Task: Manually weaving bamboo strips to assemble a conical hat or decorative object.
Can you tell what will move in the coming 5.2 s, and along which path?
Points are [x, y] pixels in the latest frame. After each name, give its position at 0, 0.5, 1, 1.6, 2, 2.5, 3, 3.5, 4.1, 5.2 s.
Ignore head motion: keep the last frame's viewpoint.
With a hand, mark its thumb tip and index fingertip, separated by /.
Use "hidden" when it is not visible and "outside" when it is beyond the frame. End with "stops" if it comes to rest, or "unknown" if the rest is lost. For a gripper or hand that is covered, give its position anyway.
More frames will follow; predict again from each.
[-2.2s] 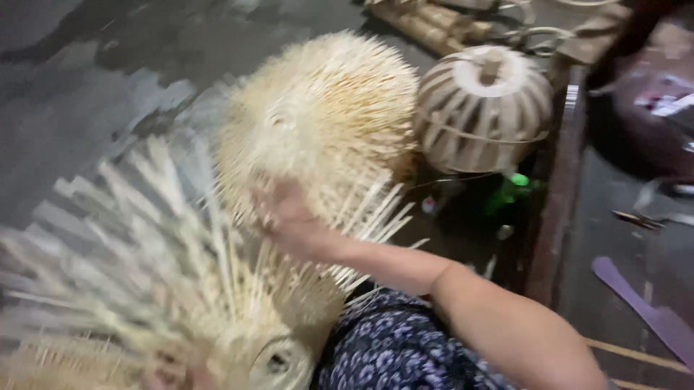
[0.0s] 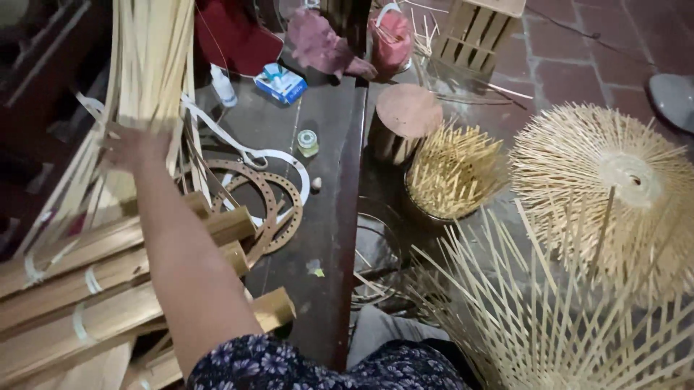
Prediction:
partly woven bamboo piece with long loose strips: [558, 363] [558, 363] [558, 363] outside outside outside outside outside outside outside
bundle of long flat bamboo strips: [143, 97] [145, 105] [142, 74] hidden hidden hidden hidden hidden hidden hidden
left hand: [172, 121]/[105, 122] [153, 121]/[108, 130] [189, 109]/[136, 70] outside outside outside outside outside outside outside

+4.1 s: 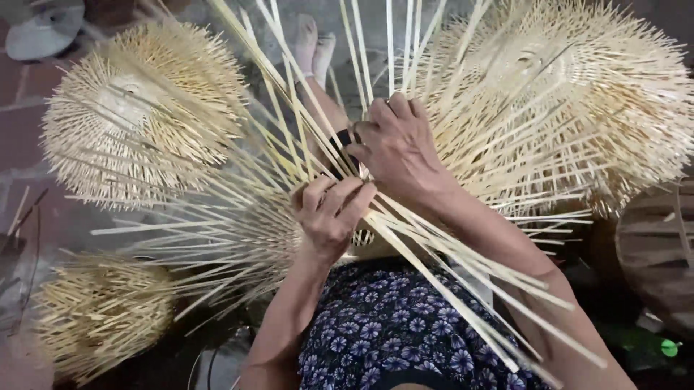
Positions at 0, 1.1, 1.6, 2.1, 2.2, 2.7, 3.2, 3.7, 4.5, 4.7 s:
left hand: [375, 192]/[372, 189] [352, 181]/[343, 172] [357, 180]/[364, 181] [355, 174]/[343, 169] [359, 181]/[356, 178] [357, 178]/[361, 175] [354, 171]/[343, 169] [341, 169]/[301, 143] [364, 189]/[351, 180] [370, 185]/[363, 178]
right hand: [349, 150]/[359, 135] [357, 134]/[361, 134] [350, 146]/[355, 129] [362, 127]/[352, 110] [357, 124]/[356, 102] [352, 137]/[352, 129] [383, 148]/[372, 144] [358, 127]/[363, 125] [372, 134]/[367, 116] [359, 148]/[360, 136]

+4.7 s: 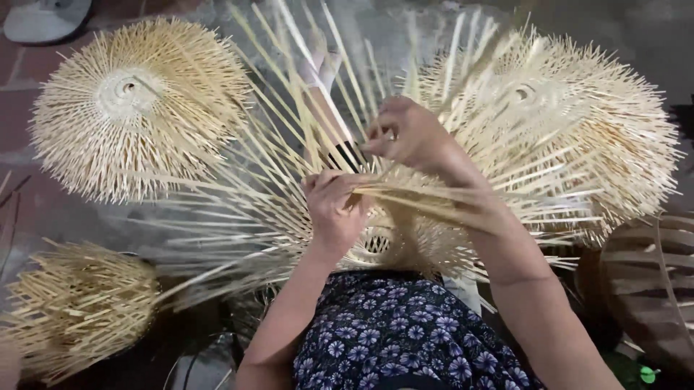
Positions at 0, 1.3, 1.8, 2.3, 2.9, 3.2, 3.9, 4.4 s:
left hand: [377, 189]/[372, 182] [371, 193]/[358, 181] [372, 183]/[379, 185] [369, 182]/[353, 171] [367, 184]/[377, 184] [364, 179]/[346, 175] [365, 183]/[364, 180] [363, 177]/[348, 177]
right hand: [367, 154]/[369, 142] [387, 128]/[374, 116] [363, 146]/[373, 142] [379, 125]/[381, 106] [360, 144]/[363, 136] [388, 146]/[377, 143] [359, 146]/[357, 141] [383, 139]/[374, 131]

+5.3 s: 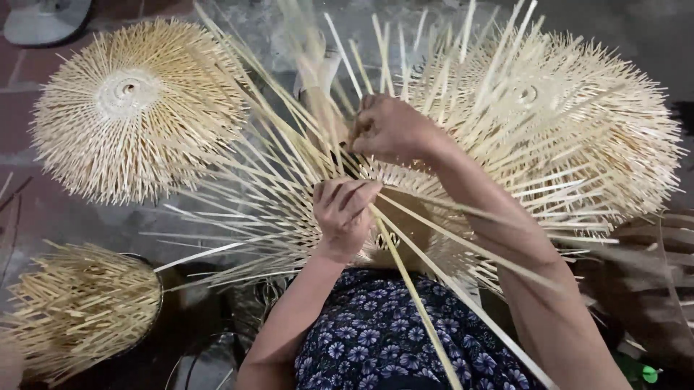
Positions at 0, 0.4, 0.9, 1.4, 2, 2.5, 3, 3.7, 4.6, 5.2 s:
partly woven bamboo piece with long loose strips: [385, 217] [385, 211] [388, 177] [368, 45] [355, 195] [356, 203] [351, 203] stops
left hand: [374, 189]/[377, 186] [368, 176]/[351, 172] [322, 139]/[308, 127] [361, 106]/[350, 82] [361, 163]/[342, 145] [358, 174]/[349, 170] [346, 167]/[335, 163] [344, 174]/[351, 172] [343, 176]/[349, 172] [338, 171]/[337, 167]
right hand: [354, 150]/[362, 148] [368, 131]/[365, 130] [376, 94]/[370, 93] [480, 51]/[448, 59] [390, 117]/[382, 111] [378, 130]/[380, 123] [378, 147]/[377, 142] [363, 132]/[361, 130] [340, 126]/[344, 112] [352, 144]/[351, 135]

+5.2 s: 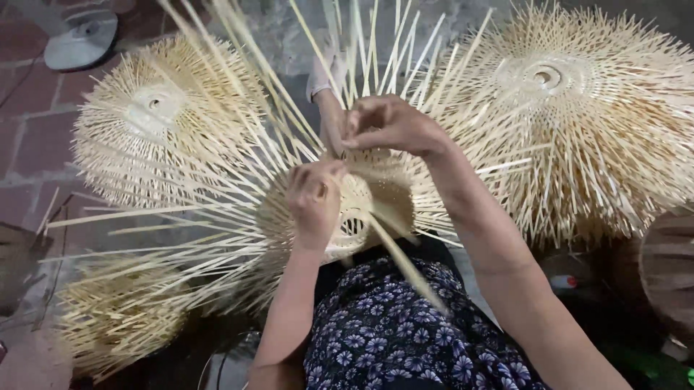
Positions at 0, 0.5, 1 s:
left hand: [342, 172]/[340, 169] [344, 180]/[349, 178] [350, 177]/[355, 177]
right hand: [352, 145]/[351, 137] [339, 130]/[340, 123] [334, 143]/[339, 134]

